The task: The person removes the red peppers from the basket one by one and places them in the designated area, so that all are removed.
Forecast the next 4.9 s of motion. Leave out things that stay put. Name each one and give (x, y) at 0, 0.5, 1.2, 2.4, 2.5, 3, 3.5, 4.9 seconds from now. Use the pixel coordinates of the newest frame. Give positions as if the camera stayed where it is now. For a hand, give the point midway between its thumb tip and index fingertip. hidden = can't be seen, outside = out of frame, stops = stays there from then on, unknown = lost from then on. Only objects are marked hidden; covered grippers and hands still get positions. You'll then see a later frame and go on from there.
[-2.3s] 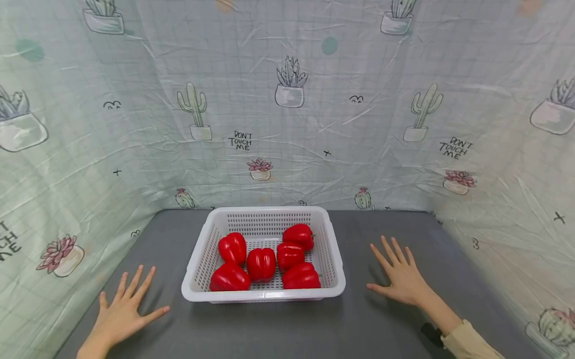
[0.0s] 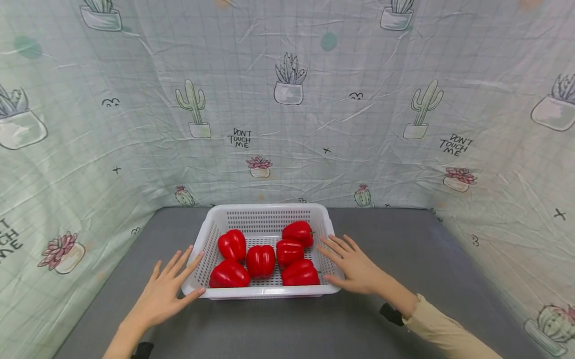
red bell pepper: (300, 274) (300, 274) (300, 274) (303, 271) (303, 271) (307, 264) (315, 257) (351, 237)
right hand: (318, 264) (310, 267) (304, 272) (303, 272) (303, 271) (305, 265) (308, 260) (342, 240)

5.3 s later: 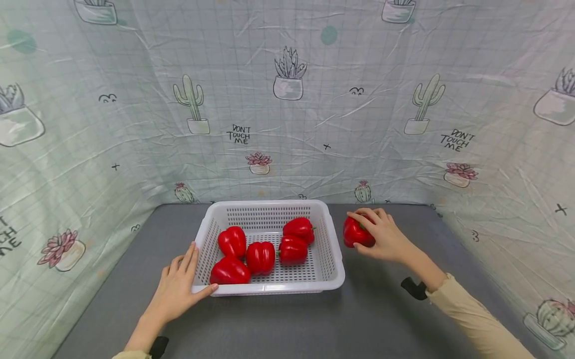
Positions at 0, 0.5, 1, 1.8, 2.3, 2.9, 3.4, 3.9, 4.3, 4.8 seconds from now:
red bell pepper: (358, 231) (360, 227) (359, 220) (351, 215) stops
right hand: (351, 232) (354, 225) (353, 218) (345, 213) (342, 213) (342, 214) (344, 214) (345, 214) (340, 220) (320, 237)

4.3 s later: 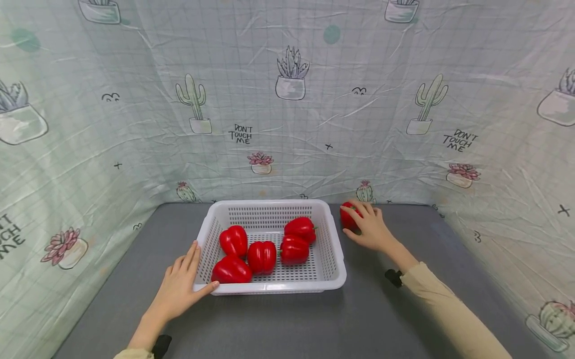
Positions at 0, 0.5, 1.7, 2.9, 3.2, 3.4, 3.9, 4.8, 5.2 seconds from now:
red bell pepper: (295, 249) (295, 249) (295, 249) (299, 257) (301, 257) (301, 257) (302, 257) (313, 251) (318, 247)
right hand: (341, 220) (321, 236) (294, 253) (294, 262) (295, 262) (295, 262) (296, 261) (308, 254) (313, 250)

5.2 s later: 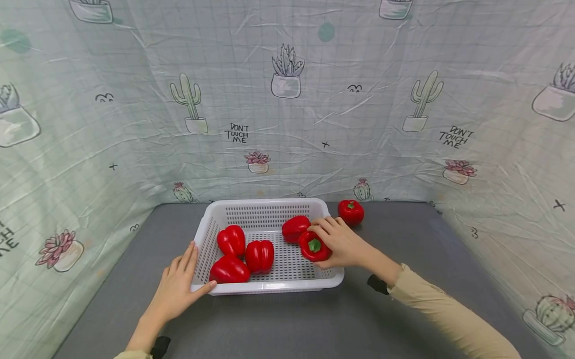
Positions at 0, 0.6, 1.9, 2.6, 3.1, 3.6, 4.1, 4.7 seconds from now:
red bell pepper: (315, 245) (336, 237) (380, 228) (387, 222) (383, 220) (378, 216) (373, 217) (373, 218)
right hand: (311, 249) (331, 241) (375, 229) (383, 223) (380, 218) (374, 215) stops

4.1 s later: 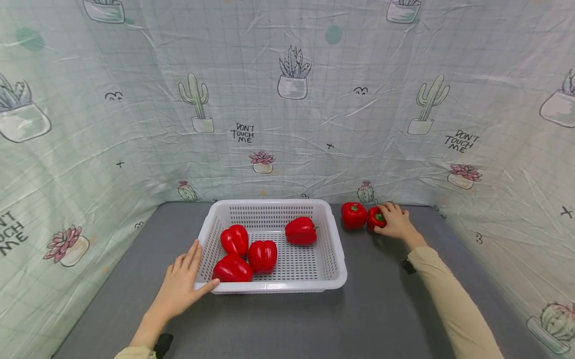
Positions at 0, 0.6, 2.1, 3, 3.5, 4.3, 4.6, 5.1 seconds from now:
right hand: (375, 217) (376, 219) (373, 219) (338, 227) (321, 232) (307, 234) (303, 233) (301, 232)

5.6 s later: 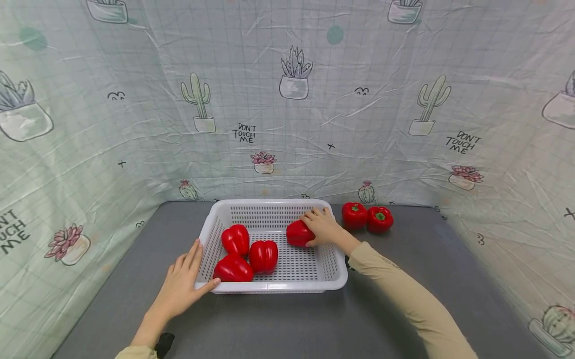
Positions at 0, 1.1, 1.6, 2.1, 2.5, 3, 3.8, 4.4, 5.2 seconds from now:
red bell pepper: (301, 233) (302, 237) (307, 233) (315, 231) (319, 230) (328, 226) (350, 222) (360, 229) (366, 232)
right hand: (302, 232) (299, 239) (303, 237) (311, 235) (315, 234) (325, 231) (352, 225) (361, 230) (363, 233)

